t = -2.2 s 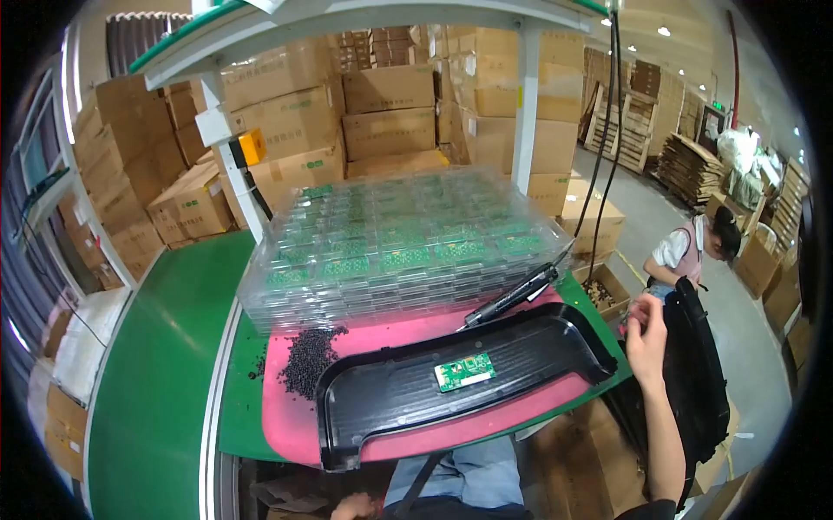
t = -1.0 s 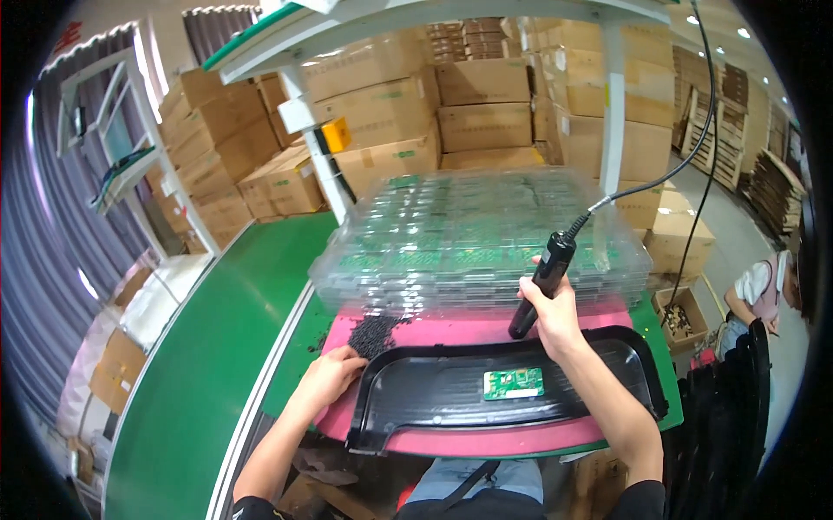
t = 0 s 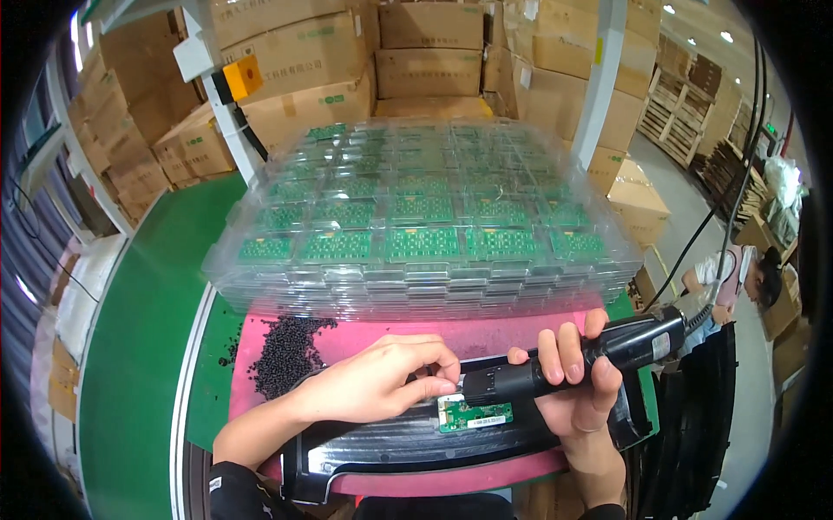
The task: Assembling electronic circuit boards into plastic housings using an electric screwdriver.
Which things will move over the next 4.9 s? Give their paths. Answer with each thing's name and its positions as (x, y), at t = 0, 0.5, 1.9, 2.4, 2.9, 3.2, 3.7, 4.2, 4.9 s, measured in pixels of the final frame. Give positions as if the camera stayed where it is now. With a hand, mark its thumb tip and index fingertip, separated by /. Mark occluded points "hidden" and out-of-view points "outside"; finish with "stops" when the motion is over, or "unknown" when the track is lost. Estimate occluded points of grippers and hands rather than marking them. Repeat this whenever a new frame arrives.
black electric screwdriver: (575, 363) (576, 369) (588, 372) (585, 384) (602, 356) (597, 352) (580, 342) (577, 337) (578, 395)
left hand: (451, 390)/(451, 377) (450, 392)/(451, 378) (453, 405)/(448, 387) (438, 401)/(442, 387) (441, 433)/(439, 420) (440, 436)/(437, 425) (425, 436)/(448, 416) (431, 426)/(432, 420) (452, 420)/(454, 407)
right hand: (603, 365)/(590, 330) (609, 376)/(604, 344) (601, 390)/(598, 350) (625, 396)/(622, 354) (581, 363)/(598, 332) (555, 361)/(575, 330) (521, 362)/(538, 330) (522, 366)/(533, 330) (628, 406)/(628, 365)

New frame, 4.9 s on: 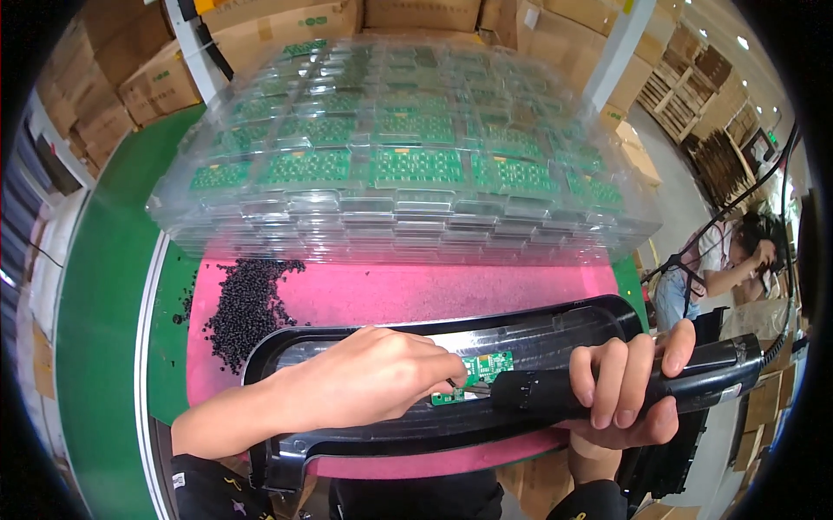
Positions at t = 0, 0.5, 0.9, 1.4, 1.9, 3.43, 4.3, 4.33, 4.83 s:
black electric screwdriver: (625, 385) (621, 397) (611, 392) (578, 374) (544, 300) (572, 400) (536, 413) (536, 417) (554, 411)
left hand: (449, 394)/(452, 377) (452, 400)/(450, 383) (446, 391)/(441, 372) (458, 345)/(421, 344) (431, 325)/(425, 309) (396, 430)/(402, 418) (412, 363)/(426, 341) (412, 363)/(429, 340) (430, 365)/(449, 341)
right hand: (679, 403)/(677, 351) (657, 424)/(672, 367) (647, 420)/(661, 360) (549, 393)/(580, 341) (452, 360)/(468, 309) (506, 435)/(533, 375) (434, 444)/(450, 412) (434, 447)/(449, 414) (481, 449)/(504, 411)

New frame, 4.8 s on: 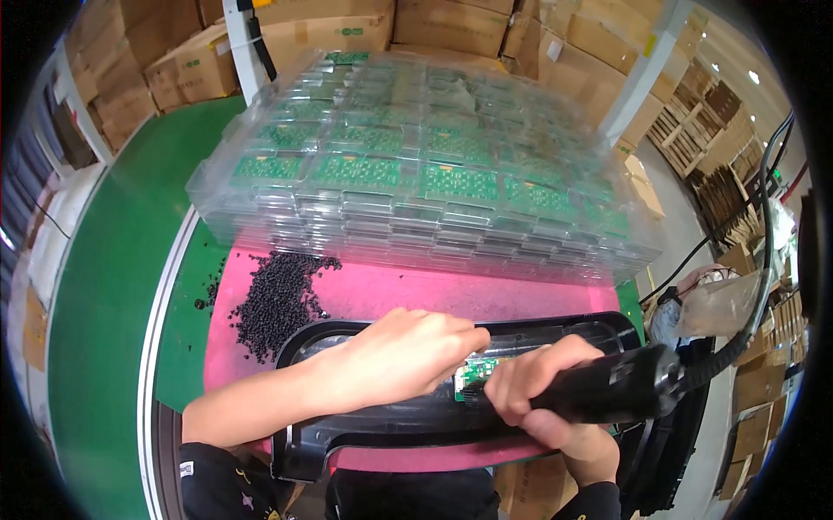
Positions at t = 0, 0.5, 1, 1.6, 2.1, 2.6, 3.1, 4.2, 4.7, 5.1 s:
black electric screwdriver: (583, 390) (633, 386) (643, 362) (631, 381) (641, 328) (611, 288) stops
black plastic housing: (469, 386) (469, 386) (469, 386) (469, 386) (469, 386) (478, 383) (482, 384) (78, 356) (76, 365) (75, 374)
green circuit board: (479, 377) (479, 377) (479, 377) (479, 377) (479, 377) (485, 376) (478, 390) (70, 368) (69, 375) (68, 381)
black plastic housing: hidden hidden hidden hidden hidden hidden hidden hidden (704, 420) (688, 411)
left hand: (459, 362)/(477, 342) (476, 390)/(506, 361) (438, 403)/(470, 365) (432, 407)/(469, 371) (433, 401)/(469, 367) (369, 335)/(369, 304) (274, 392)/(266, 389) (78, 366)/(71, 367) unknown
right hand: (519, 428)/(541, 391) (651, 420)/(659, 367) (606, 374)/(614, 346) (565, 401)/(587, 372) (620, 338)/(615, 315) (623, 296)/(629, 269) (653, 485)/(705, 462) outside (701, 388)/(716, 374) (686, 427)/(694, 427)

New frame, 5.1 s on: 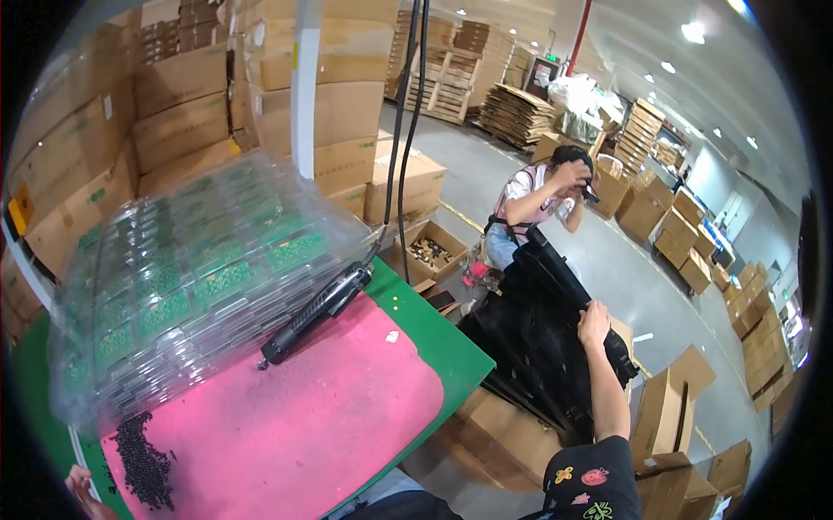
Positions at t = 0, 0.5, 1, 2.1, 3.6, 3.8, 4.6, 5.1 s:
black plastic housing: (573, 302) (438, 353) (298, 448) (290, 424) (319, 444) stops
green circuit board: (90, 237) (90, 237) (90, 237) (83, 247) (302, 421) (311, 431) stops
right hand: (583, 314)/(591, 307) (524, 390)/(524, 375) (220, 370)/(205, 361) (85, 250)/(84, 242) (337, 428)/(314, 381) (348, 436)/(319, 397) (355, 438)/(319, 396) (380, 304)/(361, 265)

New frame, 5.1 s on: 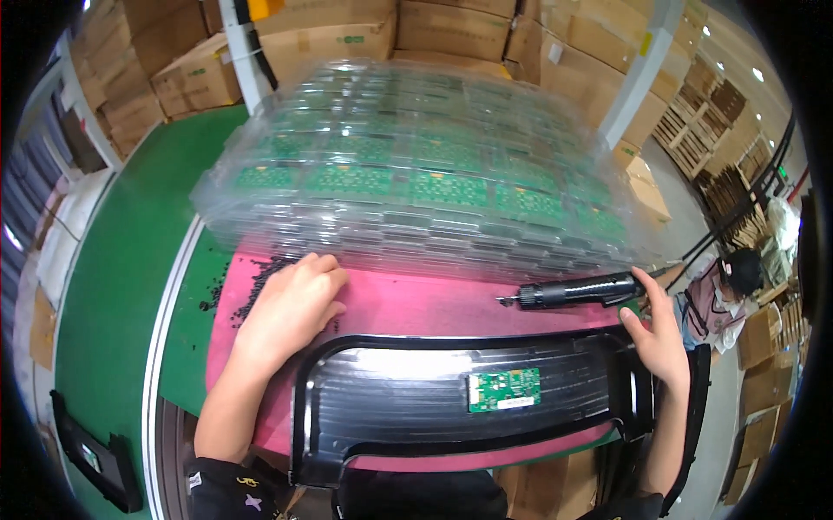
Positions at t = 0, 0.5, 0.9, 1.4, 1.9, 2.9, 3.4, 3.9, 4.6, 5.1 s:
black electric screwdriver: (578, 291) (570, 269) (626, 314) (644, 390) (633, 404) (641, 348) (635, 337) (632, 363) (619, 395) (586, 369)
left hand: (336, 305)/(337, 282) (319, 326)/(319, 311) (324, 292)/(322, 282) (488, 387)/(496, 371) (487, 399)/(501, 378) (456, 414)/(459, 403) (449, 414)/(469, 395) (459, 408)/(472, 391) (465, 395)/(459, 383) (455, 388)/(440, 381)
right hand: (628, 316)/(637, 271) (567, 263)/(583, 224) (691, 294)/(656, 259) (715, 408)/(686, 371) (693, 434)/(671, 388) (634, 350)/(618, 321) (599, 350)/(604, 318) (647, 376)/(623, 340) (657, 427)/(632, 376) (575, 391)/(559, 352)

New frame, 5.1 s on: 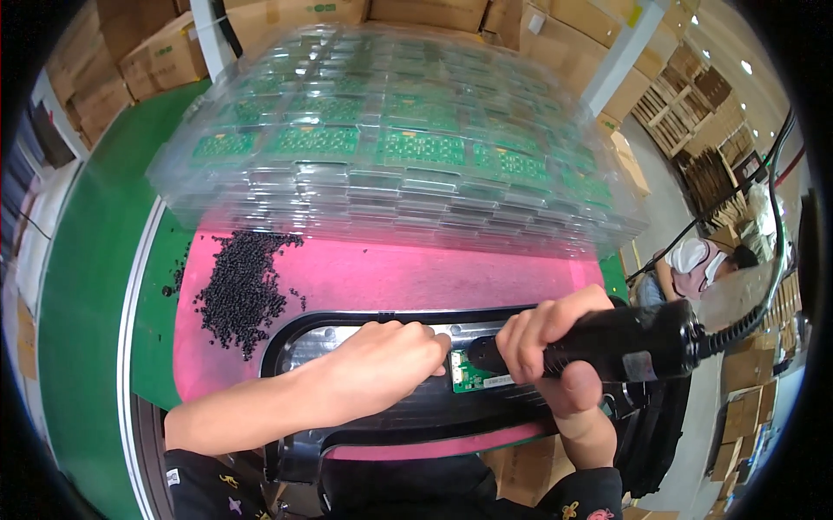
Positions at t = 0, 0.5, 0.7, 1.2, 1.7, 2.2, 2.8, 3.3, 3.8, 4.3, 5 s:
black electric screwdriver: (588, 344) (579, 333) (580, 304) (578, 285) (581, 293) (615, 352) (595, 362) (569, 391) (580, 387) (654, 382) (649, 351)
left hand: (438, 367)/(420, 359) (432, 361)/(427, 348) (437, 359)/(430, 347) (436, 360)/(429, 348) (435, 361)/(431, 348) (459, 368)/(452, 355) (447, 367)/(451, 348) (439, 367)/(453, 353) (448, 369)/(455, 355) (477, 418)/(508, 329) (449, 371)/(453, 329)
right hand: (582, 371)/(556, 326) (530, 368)/(532, 308) (507, 343)/(511, 287) (512, 323)/(506, 278) (504, 332)/(506, 289) (687, 361)/(646, 329) (594, 396)/(566, 347) (517, 443)/(525, 391) (599, 426)/(578, 365) (680, 417)/(661, 366) (637, 375)/(615, 340)

